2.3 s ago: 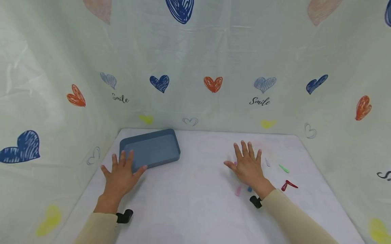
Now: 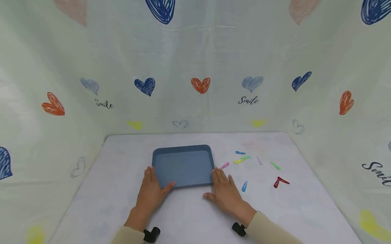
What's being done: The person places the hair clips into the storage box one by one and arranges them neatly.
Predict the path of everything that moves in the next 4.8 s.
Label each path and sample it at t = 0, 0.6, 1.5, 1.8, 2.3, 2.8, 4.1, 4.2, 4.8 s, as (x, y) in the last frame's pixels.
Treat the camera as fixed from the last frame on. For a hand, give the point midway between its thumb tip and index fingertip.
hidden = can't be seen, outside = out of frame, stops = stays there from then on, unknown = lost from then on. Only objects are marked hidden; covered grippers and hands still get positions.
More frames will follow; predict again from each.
light pink hair clip: (232, 193) (232, 193) (232, 193) (232, 193) (232, 193) (232, 188) (228, 178) (228, 178) (230, 170)
right hand: (207, 184) (213, 188) (214, 189) (223, 181) (236, 186) (232, 186) (226, 179) (227, 178) (230, 167)

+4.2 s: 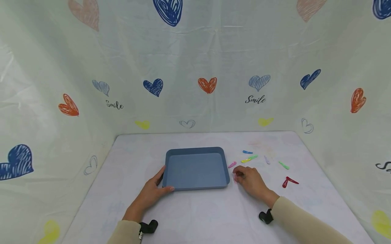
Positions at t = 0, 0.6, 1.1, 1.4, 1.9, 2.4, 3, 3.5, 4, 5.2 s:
light pink hair clip: (235, 178) (237, 170) (222, 161) (209, 157) (192, 155) (180, 157) (177, 162) (177, 165) (176, 167) (176, 168)
right hand: (234, 178) (237, 166) (222, 158) (208, 155) (190, 152) (179, 155) (176, 160) (175, 161) (175, 165) (174, 165)

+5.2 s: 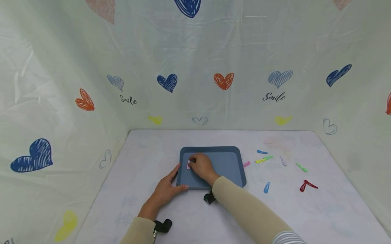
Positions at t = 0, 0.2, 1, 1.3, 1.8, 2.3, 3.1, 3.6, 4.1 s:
blue hair clip: (267, 188) (267, 188) (267, 188) (267, 188) (267, 188) (267, 188) (268, 182) (266, 181) (265, 179)
right hand: (187, 163) (187, 162) (201, 152) (221, 150) (259, 161) (269, 181) (268, 182) (266, 182) (265, 179)

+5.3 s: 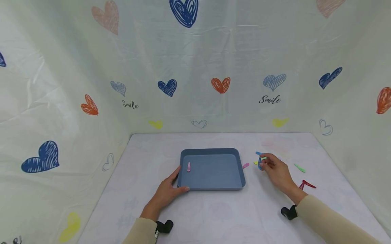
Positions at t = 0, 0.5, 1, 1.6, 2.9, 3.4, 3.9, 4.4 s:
blue hair clip: (260, 163) (246, 159) (228, 156) (214, 157) (195, 165) stops
right hand: (261, 161) (245, 157) (228, 154) (212, 154) (194, 162) (192, 164) stops

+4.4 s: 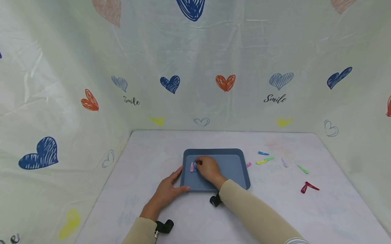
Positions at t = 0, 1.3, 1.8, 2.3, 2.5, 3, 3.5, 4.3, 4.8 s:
right hand: (193, 165) (207, 152) (240, 148) (248, 158) (249, 161) (254, 163) (247, 160) stops

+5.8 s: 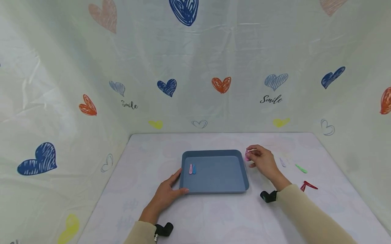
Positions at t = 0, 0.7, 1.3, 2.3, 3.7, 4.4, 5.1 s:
bright pink hair clip: (247, 156) (228, 154) (214, 157) (198, 166) (197, 169) stops
right hand: (247, 153) (227, 152) (213, 154) (196, 163) (195, 167) (195, 165) (204, 156)

